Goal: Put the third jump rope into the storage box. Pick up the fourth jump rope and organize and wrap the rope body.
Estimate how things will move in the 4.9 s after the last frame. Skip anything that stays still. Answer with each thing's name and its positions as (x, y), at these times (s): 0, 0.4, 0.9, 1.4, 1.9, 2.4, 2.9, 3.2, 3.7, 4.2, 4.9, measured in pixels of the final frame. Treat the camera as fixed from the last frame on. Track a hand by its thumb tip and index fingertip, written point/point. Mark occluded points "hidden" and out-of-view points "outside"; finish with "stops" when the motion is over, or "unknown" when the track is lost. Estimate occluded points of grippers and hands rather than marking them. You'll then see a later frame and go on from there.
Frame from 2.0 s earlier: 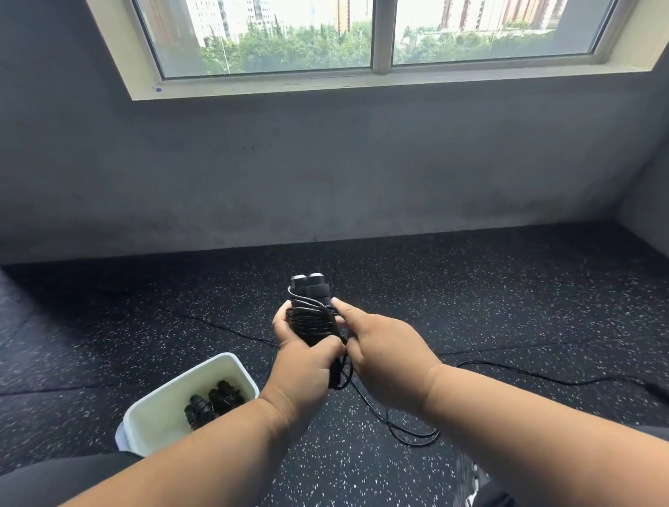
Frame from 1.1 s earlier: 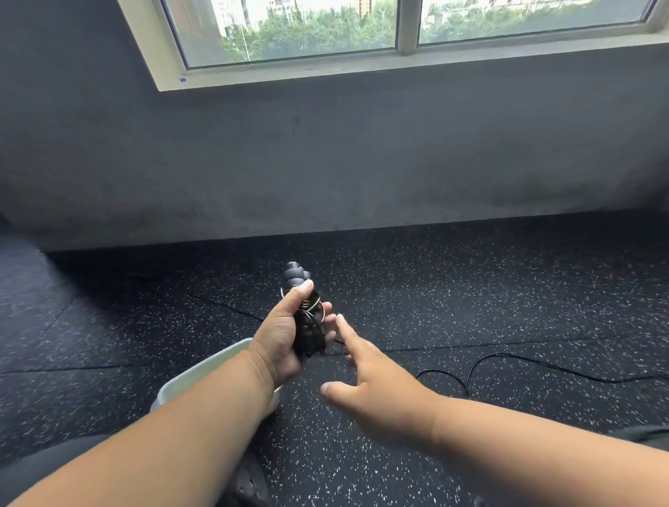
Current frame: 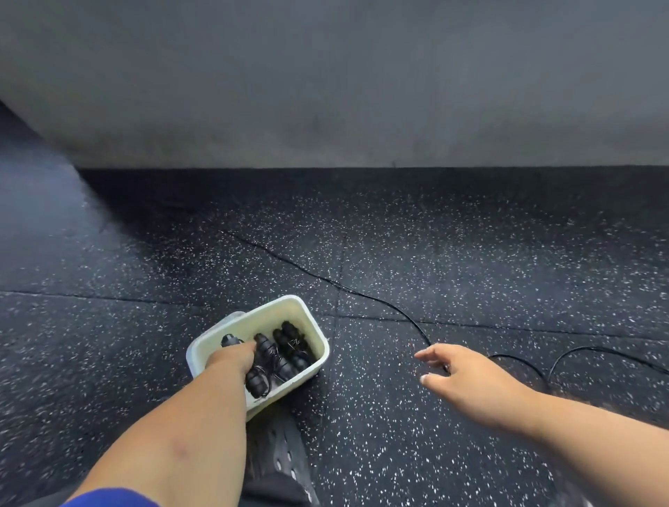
black jump rope: (251, 371) (242, 356) (246, 352) (263, 358) (262, 359) (262, 359) (262, 359) (262, 359) (262, 359) hidden hidden
black jump rope: (423, 335) (423, 335) (423, 335) (423, 335) (423, 335) (423, 335) (453, 356) (439, 341) (406, 317) (561, 282) (580, 364)
left hand: (259, 340)/(246, 360) (254, 360)/(245, 372) (253, 357)/(245, 372) (263, 367)/(242, 370) (321, 340)/(315, 346) (354, 335)/(352, 342) (354, 337)/(352, 342) (355, 343)/(355, 343) (406, 348)/(379, 287) (463, 287)/(450, 325) (488, 130)/(542, 179)
right hand: (422, 377)/(411, 356) (419, 365)/(410, 350) (419, 362)/(410, 349) (436, 374)/(427, 361) (491, 392)/(491, 387) (459, 398)/(470, 378) (451, 401)/(454, 390) (439, 385)/(441, 385) (380, 299)/(377, 307) outside (531, 329)/(431, 326)

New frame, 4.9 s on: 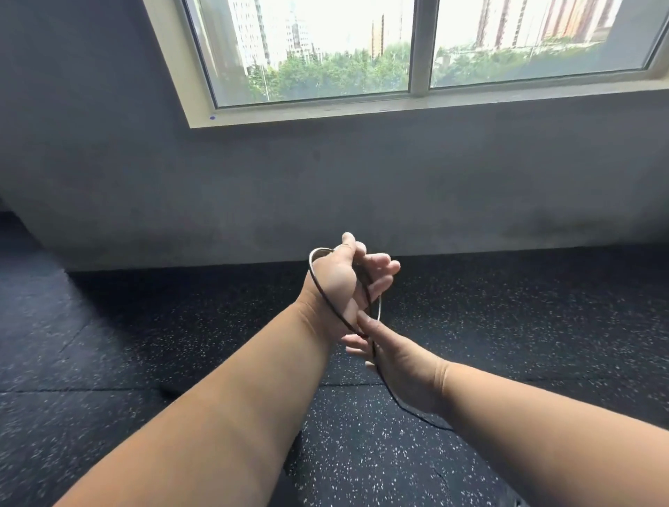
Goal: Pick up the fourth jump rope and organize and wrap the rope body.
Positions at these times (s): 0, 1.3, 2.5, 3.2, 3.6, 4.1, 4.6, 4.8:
black jump rope: (366, 319) (423, 313) (416, 360) (389, 380) (367, 342) (367, 372) (391, 393) (403, 392)
left hand: (345, 237)/(364, 255) (361, 237)/(381, 266) (404, 279)/(418, 304) (407, 374)/(402, 379) (351, 291)/(353, 298) (377, 342)/(387, 340) (404, 371)/(421, 350) (402, 376)/(423, 353)
right hand: (356, 313)/(333, 331) (410, 297)/(421, 333) (404, 251)/(406, 283) (435, 209)/(402, 230) (365, 337)/(357, 363) (395, 295)/(395, 312) (415, 255)/(418, 270) (435, 245)/(435, 257)

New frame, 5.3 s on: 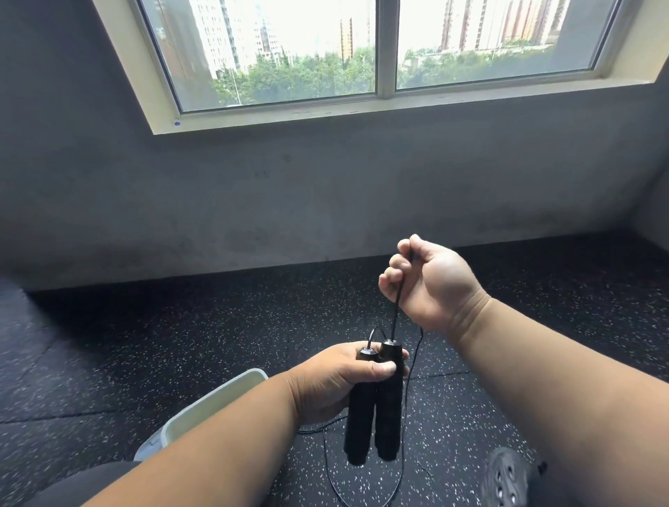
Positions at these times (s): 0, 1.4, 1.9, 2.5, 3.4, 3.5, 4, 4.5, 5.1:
black jump rope: (374, 399) (351, 352) (349, 354) (357, 353) (355, 372) (360, 383) (326, 287) (291, 299) (310, 335)
left hand: (398, 369)/(405, 362) (343, 305)/(356, 296) (342, 304)/(357, 298) (350, 301)/(359, 298) (362, 408)/(354, 364) (362, 407)/(358, 379) (348, 315)/(336, 310) (288, 322)/(276, 314) (303, 360)/(296, 342)
right hand: (411, 239)/(407, 251) (337, 325)/(332, 352) (334, 339)/(332, 356) (348, 362)/(333, 363) (372, 375)/(360, 361) (370, 379)/(364, 365) (339, 337)/(363, 260) (324, 380)/(347, 385) (362, 340)/(376, 346)

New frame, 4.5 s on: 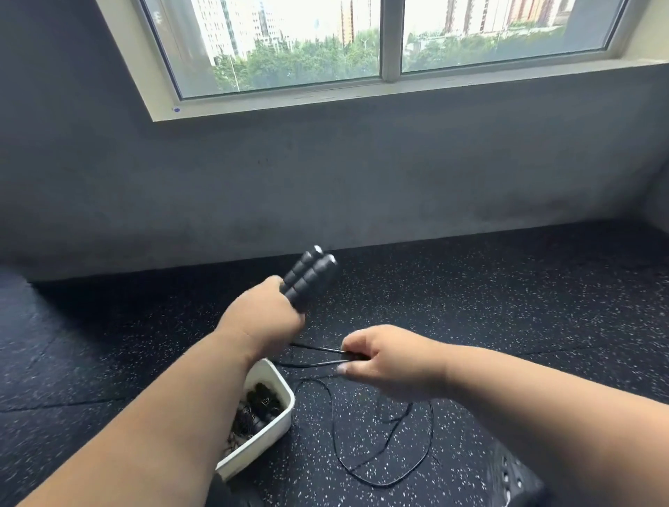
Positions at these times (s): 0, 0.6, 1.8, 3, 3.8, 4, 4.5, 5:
black jump rope: (300, 287) (319, 323) (329, 355) (328, 349) (378, 389) (372, 357) (325, 314) (333, 319)
left hand: (297, 310)/(284, 302) (313, 348)/(305, 331) (318, 362)/(318, 347) (310, 358)/(322, 334) (364, 418)/(385, 375) (375, 399)/(386, 350) (327, 348)/(328, 315) (348, 359)/(343, 335)
right hand: (335, 368)/(358, 373) (373, 328)/(388, 334) (346, 362)/(364, 367) (352, 367)/(364, 364) (358, 353)/(382, 348) (361, 321)/(377, 340) (349, 348)/(377, 363) (368, 333)/(391, 353)

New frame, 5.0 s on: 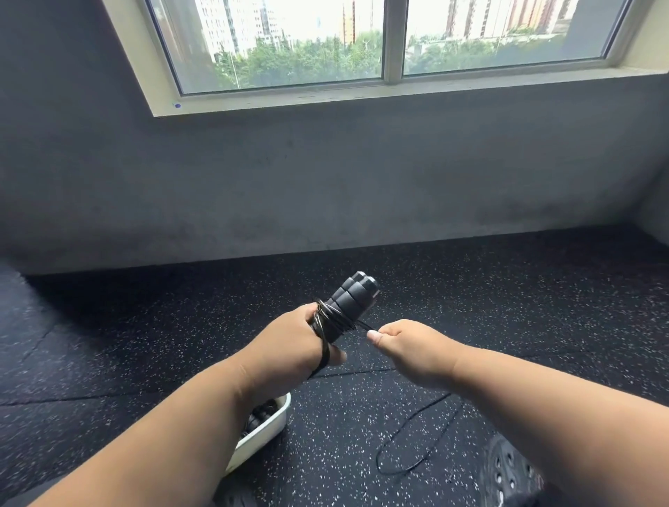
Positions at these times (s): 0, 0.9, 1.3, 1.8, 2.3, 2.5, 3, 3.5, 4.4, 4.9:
black jump rope: (332, 318) (307, 328) (369, 407) (370, 354) (322, 311) (318, 331) (373, 387) (371, 349) (336, 316) (349, 368)
left hand: (348, 357)/(343, 333) (298, 354)/(302, 341) (348, 400)/(359, 386) (365, 385)/(386, 339) (330, 344)/(325, 302) (303, 346)/(317, 312) (353, 391)/(384, 350) (388, 382)/(385, 323) (365, 344)/(340, 297) (345, 383)/(349, 346)
right hand: (367, 332)/(390, 353) (361, 350)/(398, 359) (360, 385)/(377, 374) (380, 334)/(386, 342) (358, 361)/(373, 365) (365, 364)/(378, 365) (380, 373)/(392, 364) (378, 303)/(388, 314) (376, 356)/(357, 343) (375, 394)/(368, 403)

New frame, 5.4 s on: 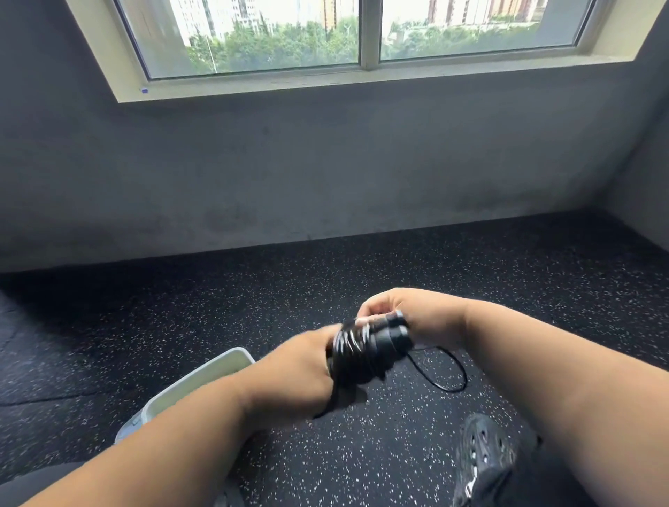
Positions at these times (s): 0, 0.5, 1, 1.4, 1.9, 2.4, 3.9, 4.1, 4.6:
black jump rope: (353, 353) (300, 295) (287, 297) (287, 295) (283, 306) (287, 297) (293, 278) (294, 276) (287, 261)
left hand: (362, 396)/(368, 355) (328, 312)/(306, 292) (319, 292)/(310, 298) (329, 306)/(319, 309) (327, 324)/(314, 318) (337, 307)/(340, 306) (333, 311)/(322, 283) (330, 311)/(322, 281) (324, 307)/(322, 270)
right hand: (359, 333)/(361, 337) (324, 332)/(331, 350) (311, 346)/(327, 346) (312, 357)/(322, 349) (317, 340)/(329, 341) (329, 331)/(321, 300) (327, 320)/(317, 310) (326, 321)/(316, 311) (318, 312)/(309, 299)

